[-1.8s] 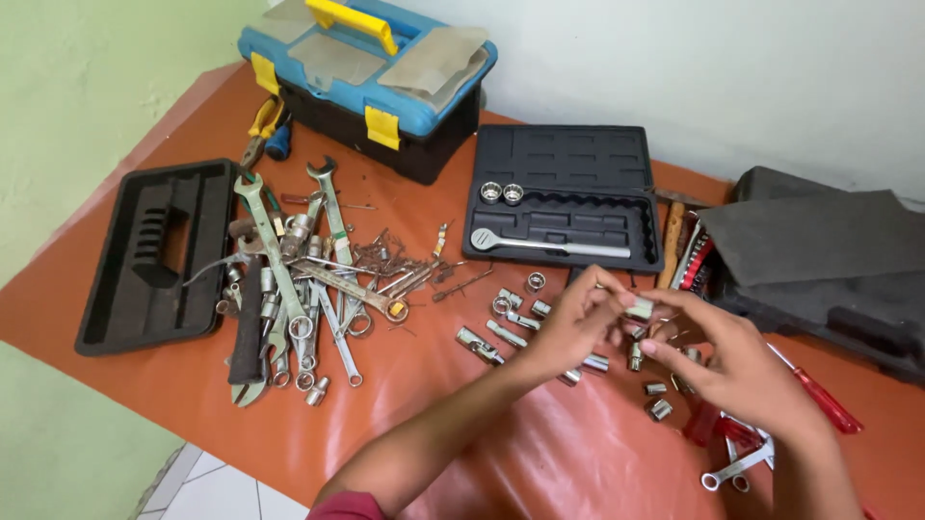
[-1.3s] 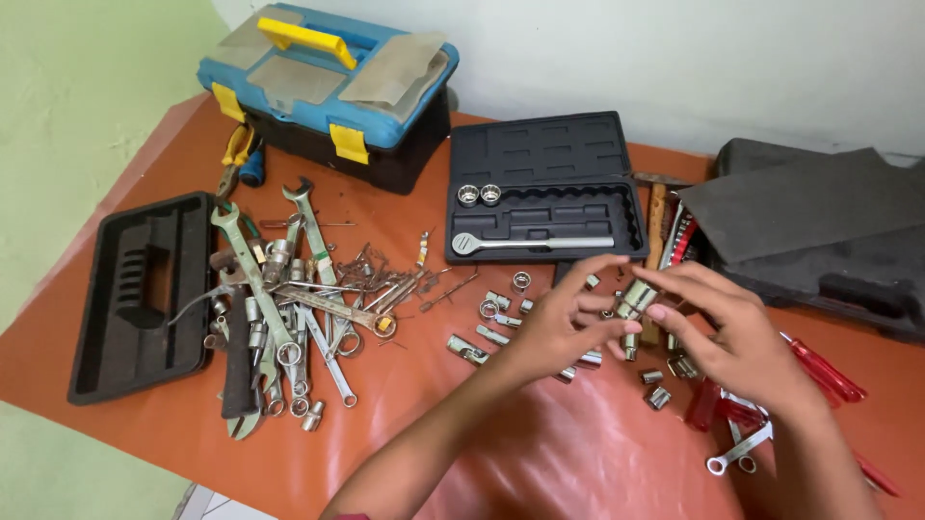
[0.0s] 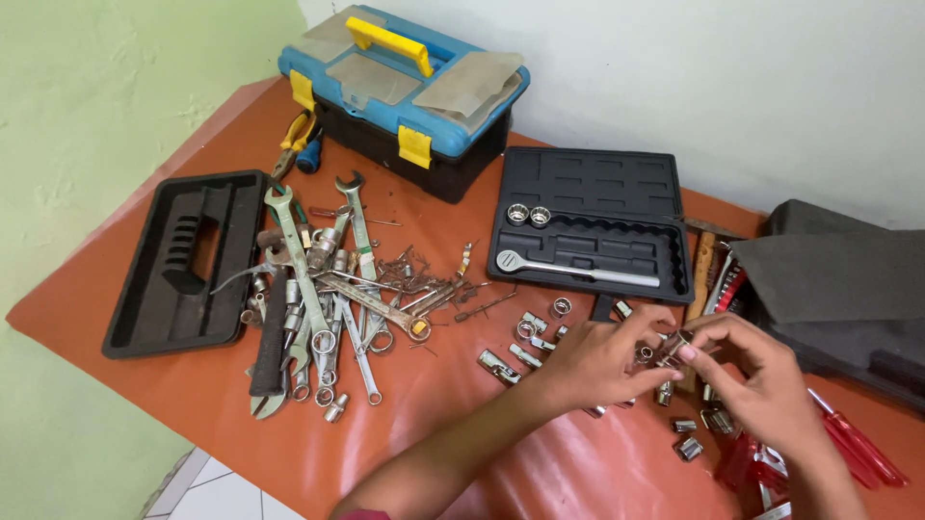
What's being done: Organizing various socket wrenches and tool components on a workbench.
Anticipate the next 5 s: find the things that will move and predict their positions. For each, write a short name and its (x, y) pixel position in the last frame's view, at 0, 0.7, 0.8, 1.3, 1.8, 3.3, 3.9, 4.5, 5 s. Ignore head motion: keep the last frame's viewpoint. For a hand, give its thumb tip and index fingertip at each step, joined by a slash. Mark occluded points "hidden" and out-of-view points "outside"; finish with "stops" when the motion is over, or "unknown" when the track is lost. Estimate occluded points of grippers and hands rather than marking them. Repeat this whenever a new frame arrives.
wide chrome socket: (672, 348) (652, 373) (652, 377) (653, 391) (663, 390) stops
wide chrome socket: hidden hidden hidden hidden (653, 342) (690, 340) (669, 325) (658, 322) (628, 261)
left hand: (676, 380)/(666, 317) (612, 380)/(621, 372) (615, 400)/(623, 386) (620, 356)/(633, 328) (654, 345)/(664, 328) (685, 366)/(685, 313) (660, 341)/(667, 311) (578, 279)/(577, 258) (556, 278)/(547, 240)
right hand: (689, 354)/(692, 348) (654, 389)/(654, 378) (651, 395)/(651, 384) (669, 375)/(664, 363) (676, 370)/(678, 323) (689, 362)/(703, 325) (685, 344)/(688, 313) (667, 342)/(674, 312) (635, 273)/(645, 248)

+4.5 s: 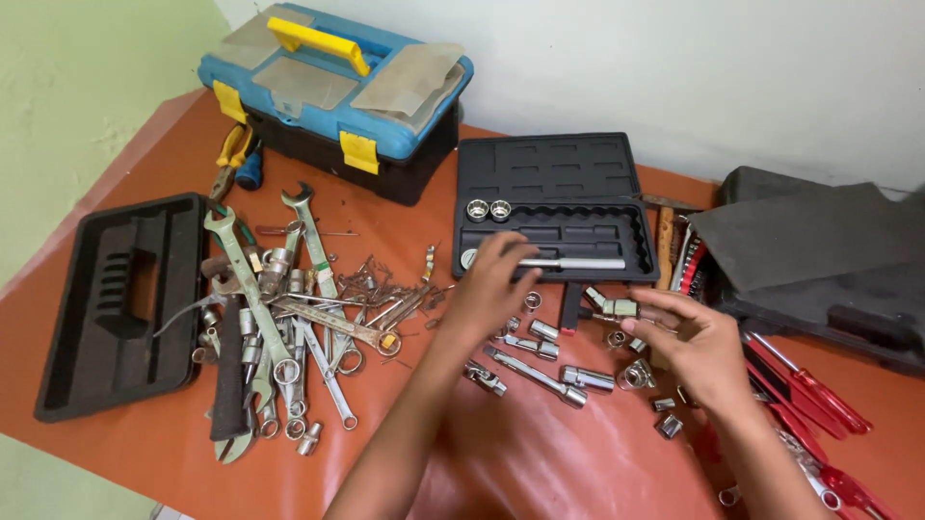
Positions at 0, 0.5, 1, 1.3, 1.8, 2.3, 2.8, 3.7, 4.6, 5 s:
wide chrome socket: (637, 376) (637, 376) (637, 376) (637, 376) (637, 376) (637, 376) (626, 380) (627, 339) (621, 351) (610, 332)
wide chrome socket: (620, 308) (584, 249) (520, 203) (519, 204) (519, 212) stops
left hand: (537, 273)/(534, 252) (517, 274)/(504, 236) (525, 279)/(511, 236) (520, 272)/(506, 236) (521, 282)/(518, 258) (489, 345)/(502, 320) (485, 334)/(497, 323) (618, 372)/(618, 317) (610, 373)/(621, 318) (605, 371)/(604, 318)
right hand: (631, 327)/(635, 295) (593, 260)/(600, 234) (519, 207)/(523, 186) (512, 214)/(517, 193) (575, 245)/(575, 231) (604, 348)/(607, 333) (625, 397)/(613, 365) (647, 331)/(625, 296) (629, 329)/(614, 304) (632, 325)/(614, 318)

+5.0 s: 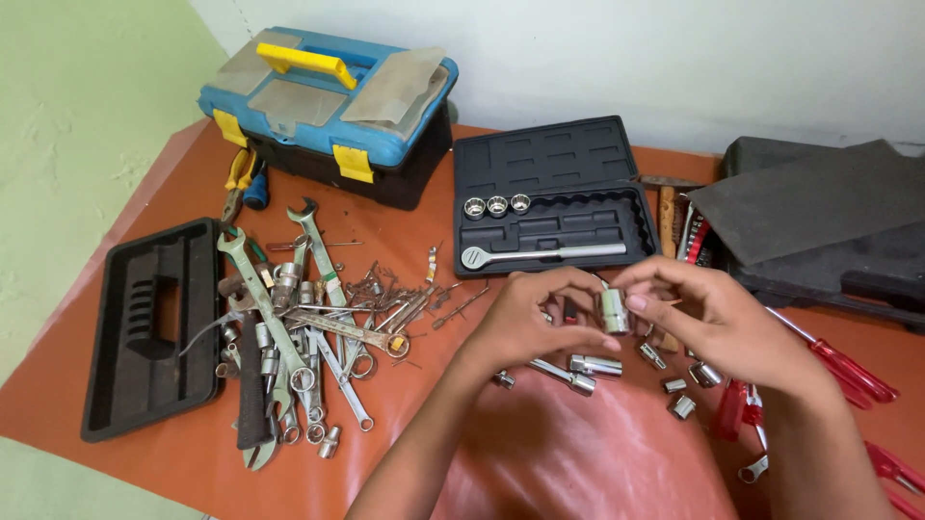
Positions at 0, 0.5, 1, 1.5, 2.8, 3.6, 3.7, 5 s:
wide chrome socket: (613, 309) (608, 301) (607, 296) (606, 297) (580, 220) (542, 189) (541, 189) (543, 199)
left hand: (607, 347)/(604, 296) (605, 316)/(603, 304) (603, 332)/(597, 288) (595, 320)/(600, 269) (551, 279)/(529, 237) (550, 277)/(527, 234) (550, 277)/(527, 234) (501, 325)/(509, 314)
right hand: (631, 300)/(614, 294) (628, 296)/(604, 299) (625, 316)/(609, 285) (621, 308)/(615, 281) (572, 229)/(578, 203) (538, 199)/(540, 177) (537, 197)/(540, 176) (626, 329)/(620, 316)

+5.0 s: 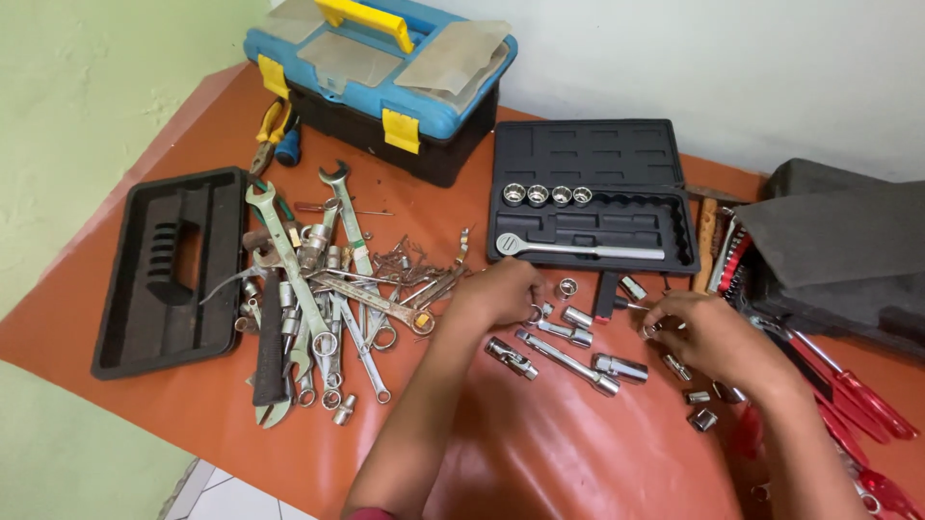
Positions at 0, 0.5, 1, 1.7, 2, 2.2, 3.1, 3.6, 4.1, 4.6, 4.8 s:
medium chrome socket: (532, 313) (535, 317) (578, 332) (628, 317) (632, 314) (630, 304) (653, 286) (665, 285) (659, 299) (654, 299) (649, 299)
left hand: (526, 316)/(535, 307) (524, 305)/(533, 300) (562, 322)/(586, 307) (607, 333)/(625, 308) (615, 332)/(630, 301) (617, 318)/(629, 291) (651, 306)/(651, 268) (660, 306)/(657, 273) (662, 317)/(662, 295) (657, 315)/(646, 298) (661, 316)/(641, 296)
right hand: (654, 336)/(648, 323) (648, 342)/(642, 320) (624, 363)/(613, 325) (635, 345)/(647, 313) (644, 340)/(645, 318) (646, 336)/(643, 312) (675, 288)/(655, 291) (679, 293)/(659, 265) (679, 298)/(645, 273) (672, 296)/(637, 285) (670, 295)/(635, 287)

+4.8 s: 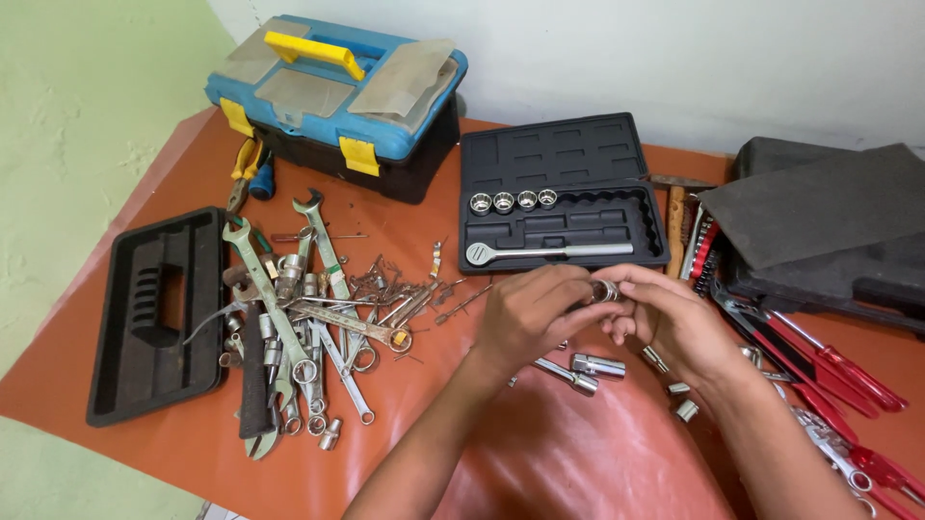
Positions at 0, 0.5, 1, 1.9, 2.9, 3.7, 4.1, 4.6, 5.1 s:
medium chrome socket: (606, 292) (616, 276) (606, 275) (608, 278) (574, 195) stops
left hand: (611, 309)/(589, 291) (603, 294)/(600, 263) (596, 291)/(597, 268) (601, 294)/(596, 270) (557, 276)/(548, 242) (557, 275)/(548, 241) (558, 276)/(550, 241) (562, 287)/(555, 256) (537, 302)/(531, 279)
right hand: (631, 285)/(597, 281) (627, 282)/(613, 260) (618, 292)/(610, 258) (618, 290)/(612, 261) (581, 205)/(574, 181) (575, 184)/(581, 174) (572, 198)/(570, 181) (629, 294)/(624, 270) (629, 334)/(621, 309)

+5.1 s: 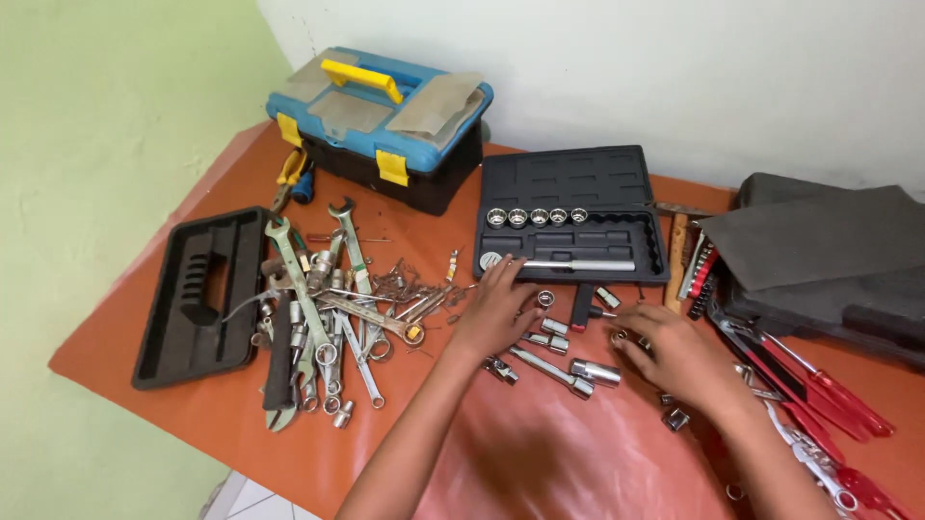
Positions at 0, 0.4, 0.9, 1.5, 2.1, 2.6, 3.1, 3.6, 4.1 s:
small chrome socket: hidden (519, 323) (524, 320) (547, 340) (568, 368) (611, 344) (619, 334) (615, 337) (600, 347)
straight chrome socket: (545, 299) (545, 299) (545, 299) (545, 299) (545, 299) (545, 299) (533, 308) (525, 311) (539, 308)
left hand: (540, 312)/(536, 291) (530, 329)/(532, 311) (524, 335)/(534, 305) (554, 353)/(551, 324) (572, 380)/(561, 344) (537, 328)/(542, 304) (532, 321)/(531, 311) (516, 304)/(527, 297) (542, 329)/(543, 292)
right hand: (622, 345)/(617, 322) (619, 367)/(603, 347) (622, 350)/(609, 336) (604, 350)/(594, 329) (575, 389)/(574, 363) (618, 358)/(618, 333) (628, 350)/(634, 327) (622, 352)/(625, 330) (610, 363)/(602, 340)

